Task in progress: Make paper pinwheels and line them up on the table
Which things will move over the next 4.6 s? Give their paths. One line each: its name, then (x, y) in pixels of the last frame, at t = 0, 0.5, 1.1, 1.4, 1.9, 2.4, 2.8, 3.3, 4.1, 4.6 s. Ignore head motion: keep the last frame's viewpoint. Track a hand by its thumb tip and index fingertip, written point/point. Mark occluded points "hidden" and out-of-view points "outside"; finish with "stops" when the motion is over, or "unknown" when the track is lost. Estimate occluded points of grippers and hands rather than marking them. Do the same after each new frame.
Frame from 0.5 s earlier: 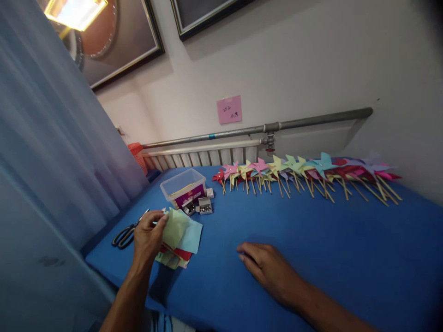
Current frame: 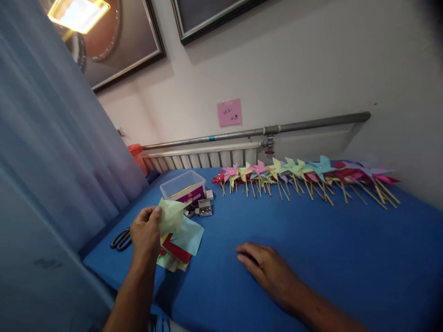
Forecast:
light green paper square: (171, 218) (253, 212) (256, 217) (257, 218) (259, 219) (262, 222) (263, 223) (262, 218) (260, 220) (263, 229)
left hand: (163, 207)/(162, 211) (242, 197)/(238, 202) (250, 208)/(244, 214) (251, 210)/(247, 214) (250, 210)/(246, 213) (250, 219)/(258, 220) (251, 219)/(255, 223) (254, 219)/(253, 220) (257, 217)/(251, 222) (262, 221)/(255, 226)
right hand: (238, 255)/(233, 256) (257, 210)/(249, 206) (262, 208)/(254, 207) (259, 212)/(255, 213) (259, 214)/(256, 214) (260, 214)/(257, 216) (262, 211)/(258, 217) (259, 215)/(256, 215) (258, 215)/(257, 212) (260, 213)/(266, 217)

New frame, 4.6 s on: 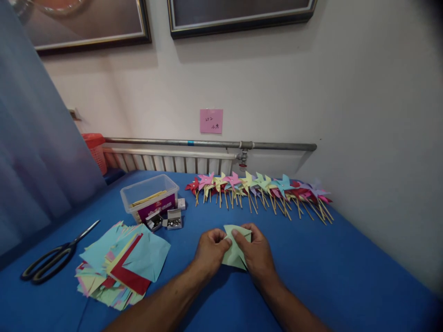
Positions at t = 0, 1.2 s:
right hand: (233, 228)/(238, 232) (235, 233)/(225, 230)

